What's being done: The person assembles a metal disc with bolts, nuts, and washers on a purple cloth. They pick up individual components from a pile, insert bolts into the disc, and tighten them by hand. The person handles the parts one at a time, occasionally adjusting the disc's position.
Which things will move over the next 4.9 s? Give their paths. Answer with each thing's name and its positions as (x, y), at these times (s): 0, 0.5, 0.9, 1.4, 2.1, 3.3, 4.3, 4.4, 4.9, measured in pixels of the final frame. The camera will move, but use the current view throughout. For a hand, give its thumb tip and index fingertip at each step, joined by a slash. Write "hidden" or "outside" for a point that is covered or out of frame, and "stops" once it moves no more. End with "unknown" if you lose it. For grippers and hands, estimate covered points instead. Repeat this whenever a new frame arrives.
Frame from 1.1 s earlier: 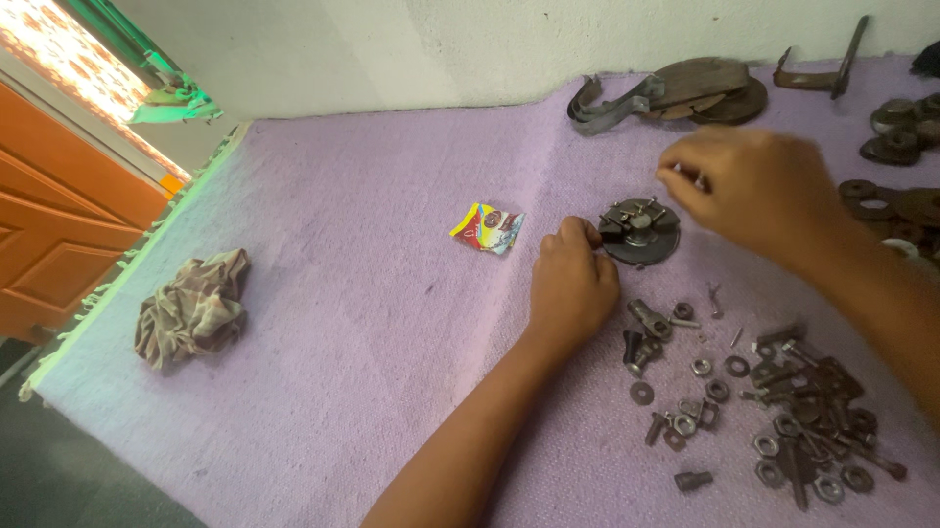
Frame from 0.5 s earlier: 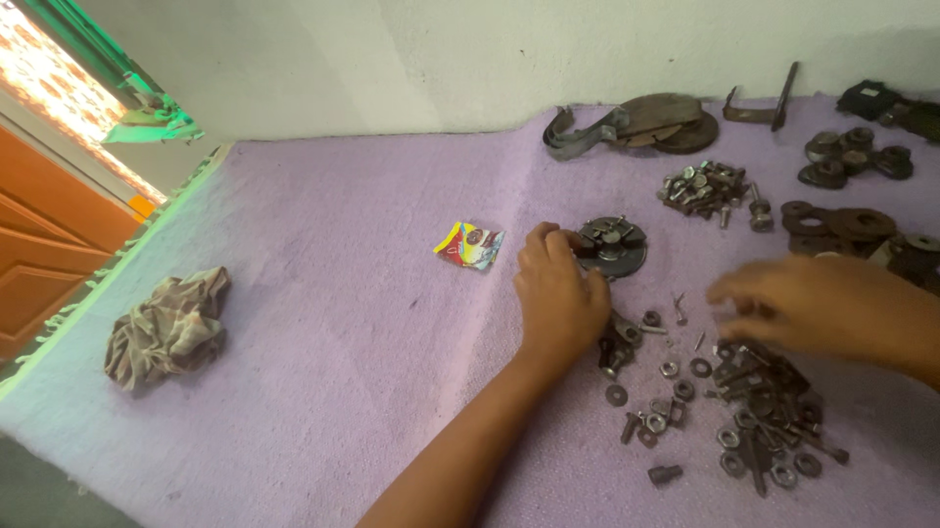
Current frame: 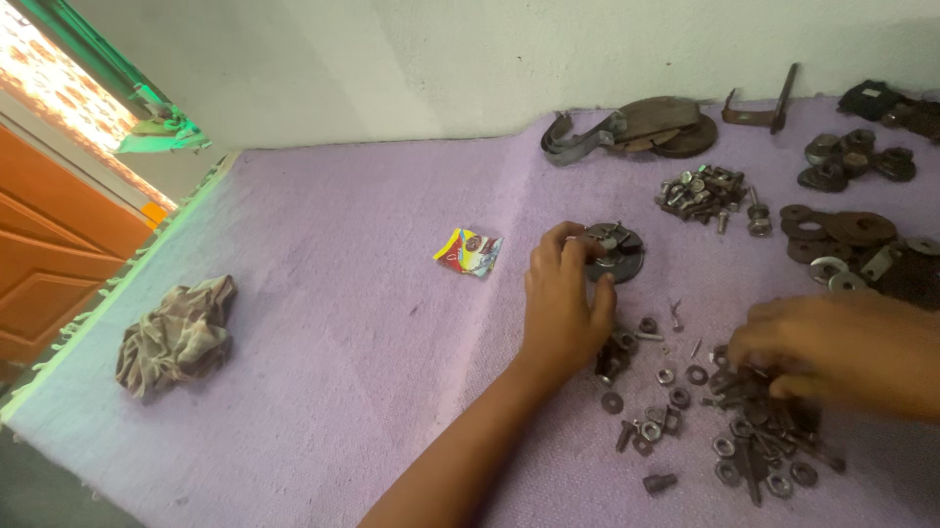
small silver bolt: (649, 337) (649, 337) (649, 337) (649, 337) (649, 337) (649, 337) (649, 337) (649, 337) (675, 316)
thin metal pin: (695, 349) (695, 349) (695, 349) (663, 295) (628, 237) hidden hidden hidden hidden
left hand: (607, 283)/(596, 249) (620, 288)/(615, 267) (621, 290)/(618, 273) (616, 277)/(613, 269) (573, 257)/(564, 244) (610, 284)/(611, 269) (638, 364)/(668, 320) (640, 363)/(671, 330) (650, 322)/(654, 308)
right hand: (780, 403)/(741, 376) (699, 383)/(681, 328) (780, 388)/(761, 343) (686, 341)/(677, 323) (638, 234)/(637, 227) (687, 402)/(686, 395) (716, 335)/(692, 301) (739, 340)/(710, 308) (676, 336)/(670, 304)

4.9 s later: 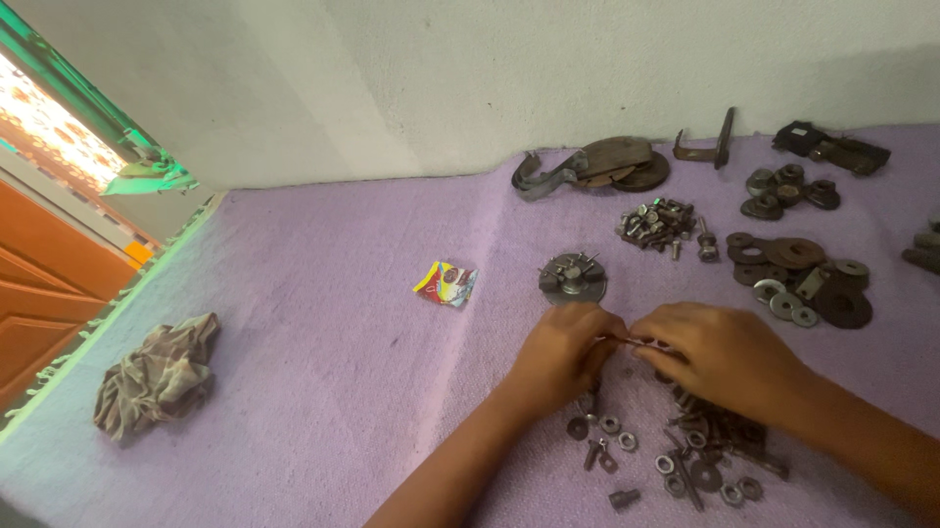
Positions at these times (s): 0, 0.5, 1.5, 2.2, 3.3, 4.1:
small silver bolt: (632, 340) (675, 257) (700, 274) (711, 253) stops
heap of mixed nuts, bolts and washers: (712, 433) (712, 433) (712, 433) (703, 413) (658, 416) (651, 425)
left hand: (612, 347)/(614, 333) (611, 341)/(610, 307) (609, 342)/(610, 318) (612, 342)/(609, 322) (610, 342)/(606, 328) (613, 349)/(609, 341)
right hand: (637, 359)/(631, 329) (682, 271)/(680, 252) (698, 289)/(696, 272) (719, 450)/(688, 370) (672, 375)/(678, 356) (692, 436)/(693, 419)

